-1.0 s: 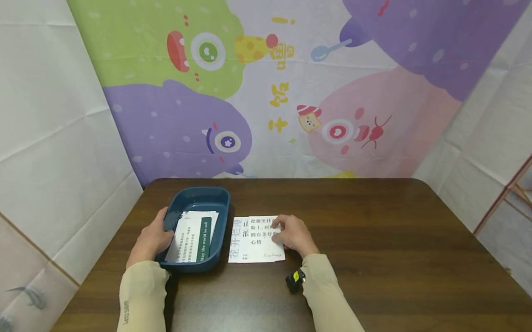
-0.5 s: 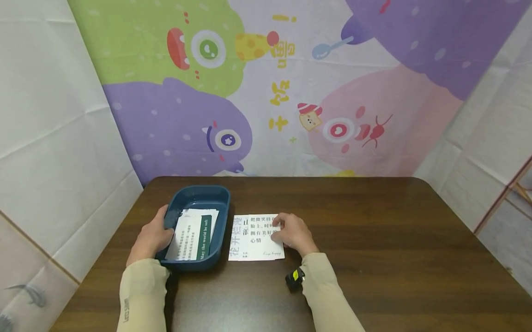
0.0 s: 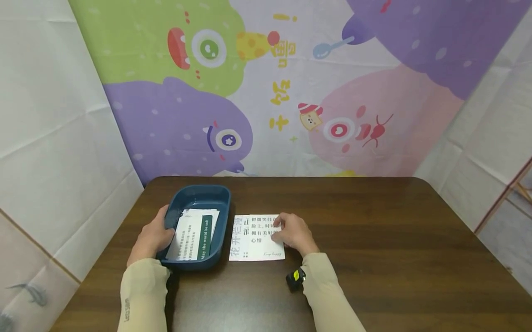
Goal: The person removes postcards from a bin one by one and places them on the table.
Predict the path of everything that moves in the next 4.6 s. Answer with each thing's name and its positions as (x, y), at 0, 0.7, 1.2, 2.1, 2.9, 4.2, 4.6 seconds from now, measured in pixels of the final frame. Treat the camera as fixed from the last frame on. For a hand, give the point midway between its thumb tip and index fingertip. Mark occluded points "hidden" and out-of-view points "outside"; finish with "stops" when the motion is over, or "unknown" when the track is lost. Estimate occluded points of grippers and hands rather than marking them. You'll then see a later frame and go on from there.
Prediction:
white postcard with green stripe: (194, 237) (194, 237) (194, 237) (193, 232) (191, 231) (190, 218) hidden
right hand: (271, 228) (270, 227) (271, 228) (192, 238) (194, 230) (205, 214) unknown

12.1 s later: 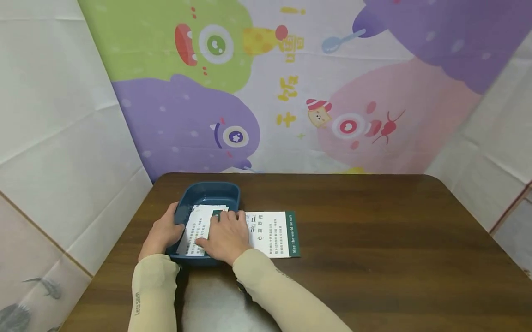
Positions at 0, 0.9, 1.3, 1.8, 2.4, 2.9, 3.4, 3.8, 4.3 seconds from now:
white postcard with green stripe: (204, 231) (202, 229) (197, 222) (189, 217) (267, 189) (295, 220) (288, 228) (289, 230) (292, 231)
right hand: (205, 228) (211, 225) (206, 224) (199, 226) (277, 199) (302, 212) (295, 221) (297, 227) (299, 230)

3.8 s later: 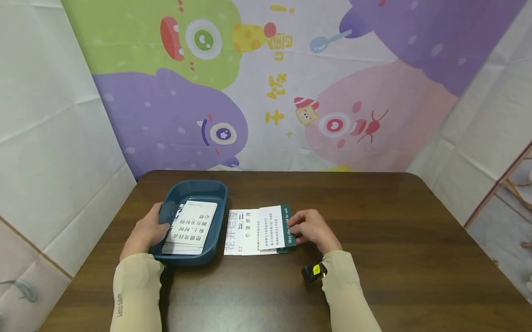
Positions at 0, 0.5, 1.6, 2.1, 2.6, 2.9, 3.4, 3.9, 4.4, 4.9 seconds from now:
right hand: (285, 224) (287, 227) (285, 228) (284, 229) (284, 229) (284, 224) (205, 222) (190, 221) (195, 218) (200, 207)

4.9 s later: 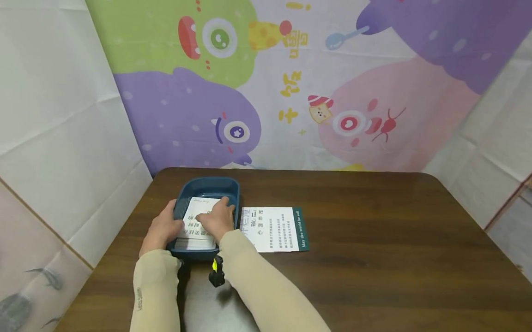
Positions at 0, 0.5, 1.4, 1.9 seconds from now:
white postcard with large black Chinese text: (199, 221) (198, 223) (198, 213) (194, 200)
right hand: (213, 204) (211, 205) (208, 199) (211, 188)

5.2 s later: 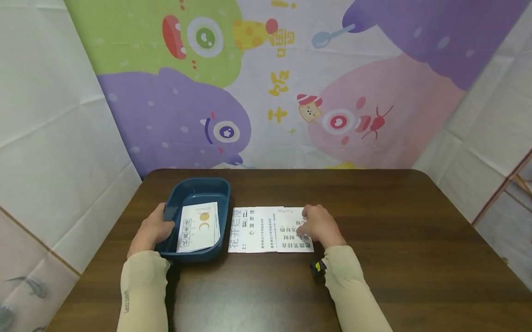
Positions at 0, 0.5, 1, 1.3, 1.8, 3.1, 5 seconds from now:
white postcard with yellow moon drawings: (199, 227) (199, 227) (199, 227) (199, 227) (199, 227) (198, 221) (187, 211)
right hand: (297, 221) (295, 221) (292, 220) (292, 221) (296, 219) (193, 224) (202, 205)

